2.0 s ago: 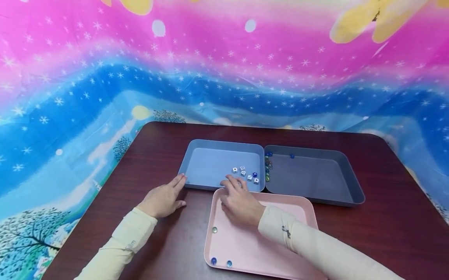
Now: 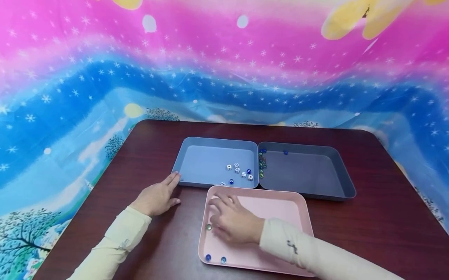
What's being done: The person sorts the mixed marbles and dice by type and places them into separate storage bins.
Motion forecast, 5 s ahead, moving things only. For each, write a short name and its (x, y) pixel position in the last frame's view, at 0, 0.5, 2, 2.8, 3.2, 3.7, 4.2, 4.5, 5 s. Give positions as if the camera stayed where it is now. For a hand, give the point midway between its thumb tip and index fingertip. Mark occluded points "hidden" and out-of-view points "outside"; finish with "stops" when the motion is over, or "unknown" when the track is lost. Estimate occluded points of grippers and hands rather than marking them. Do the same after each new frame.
right hand: (217, 227) (207, 229) (274, 172) (227, 261) (226, 266) (230, 263) (265, 201) (276, 177) (245, 201)

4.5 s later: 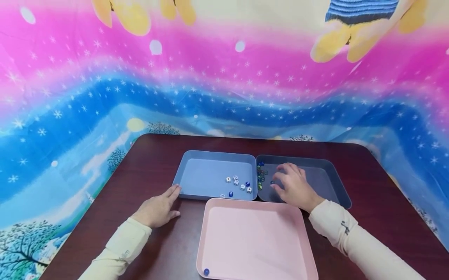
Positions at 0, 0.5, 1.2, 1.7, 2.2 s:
dark blue glass marble: (206, 272) (206, 272) (213, 273) (218, 273) hidden
right hand: (274, 186) (245, 210) (212, 275) (220, 272) unknown

